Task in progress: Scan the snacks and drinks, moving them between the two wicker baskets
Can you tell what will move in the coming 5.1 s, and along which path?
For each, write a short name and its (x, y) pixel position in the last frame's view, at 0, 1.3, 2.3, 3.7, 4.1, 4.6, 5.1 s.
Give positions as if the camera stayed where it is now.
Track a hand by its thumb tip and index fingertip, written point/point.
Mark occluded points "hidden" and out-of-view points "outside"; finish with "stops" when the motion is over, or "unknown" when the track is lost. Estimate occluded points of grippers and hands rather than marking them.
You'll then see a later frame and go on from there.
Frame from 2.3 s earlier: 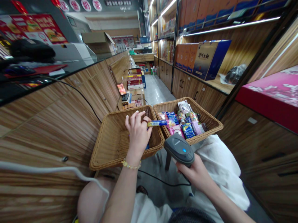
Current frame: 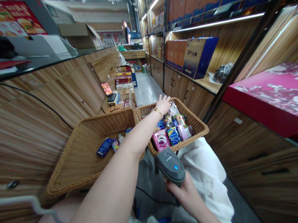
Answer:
gray barcode scanner: (171, 166) (163, 162) (162, 164) (168, 168) (164, 170) (159, 167) (156, 167)
white and clear snack packet: (174, 110) (138, 130) (120, 138) stops
pink and yellow candy bottle: (144, 124) (144, 124) (144, 124) (154, 125) (142, 128) (137, 133) (137, 133)
left hand: (169, 106)/(170, 108) (128, 136)/(128, 130) (115, 134)/(112, 128) (148, 130)/(151, 121) (135, 134)/(138, 127) (132, 138)/(134, 133) (131, 139)/(134, 133)
right hand: (168, 183)/(168, 185) (157, 177)/(160, 180) (159, 182)/(160, 184) (164, 184)/(166, 186) (161, 188)/(163, 190) (155, 184)/(157, 187) (152, 183)/(155, 188)

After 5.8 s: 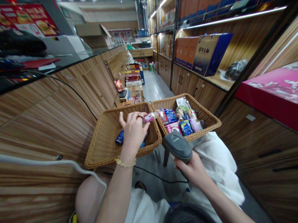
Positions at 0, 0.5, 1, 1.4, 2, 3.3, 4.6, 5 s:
gray barcode scanner: (177, 146) (181, 149) (187, 149) (187, 149) (184, 149) (182, 142) (189, 149) (189, 149)
pink and yellow candy bottle: (150, 117) (132, 139) stops
clear bag of colorful candy: (161, 115) (161, 115) (161, 115) (161, 115) (164, 116) (154, 118) (148, 125) (148, 125)
left hand: (147, 121)/(148, 116) (153, 123)/(153, 116) (183, 118)/(177, 117) (182, 116)/(178, 116) (154, 116)/(154, 117) (136, 120)/(138, 118) (177, 126)/(174, 124) (177, 124)/(174, 120)
right hand: (176, 159)/(176, 161) (179, 162)/(180, 164) (185, 161)/(186, 163) (185, 162)/(185, 163) (182, 161)/(183, 163) (178, 155)/(179, 157) (187, 161)/(186, 162) (186, 161)/(187, 163)

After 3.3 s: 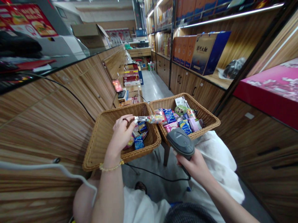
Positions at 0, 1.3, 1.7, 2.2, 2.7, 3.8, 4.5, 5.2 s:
gray barcode scanner: (181, 142) (188, 149) (188, 150) (184, 150) (178, 148) (178, 147) (182, 149) (184, 149)
clear bag of colorful candy: (153, 119) (145, 127) stops
pink cartoon bear pack: (171, 127) (171, 127) (174, 127) (162, 113) (155, 116) (143, 119) (150, 136) (150, 136)
left hand: (134, 121)/(136, 119) (176, 126)/(173, 124) (176, 124)/(173, 120) (158, 109)/(153, 104) (147, 119)/(141, 111) (135, 128)/(137, 118) (158, 123)/(158, 111) (167, 127)/(168, 106)
right hand: (177, 156)/(178, 158) (186, 162)/(186, 163) (186, 162)/(186, 163) (183, 163)/(184, 164) (176, 161)/(178, 163) (175, 159)/(176, 162) (180, 161)/(181, 164) (184, 162)/(184, 163)

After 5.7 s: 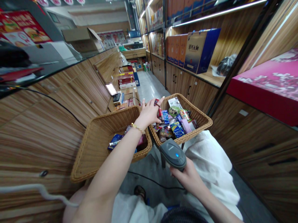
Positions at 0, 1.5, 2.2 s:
gray barcode scanner: (173, 154) (167, 158) (171, 158)
flat red snack packet: (159, 115) (122, 129) (116, 142)
left hand: (159, 122)/(163, 98) (101, 129)/(125, 127) (158, 130)/(158, 106)
right hand: (172, 168)/(173, 169) (162, 172)/(165, 178) (168, 173)/(169, 177)

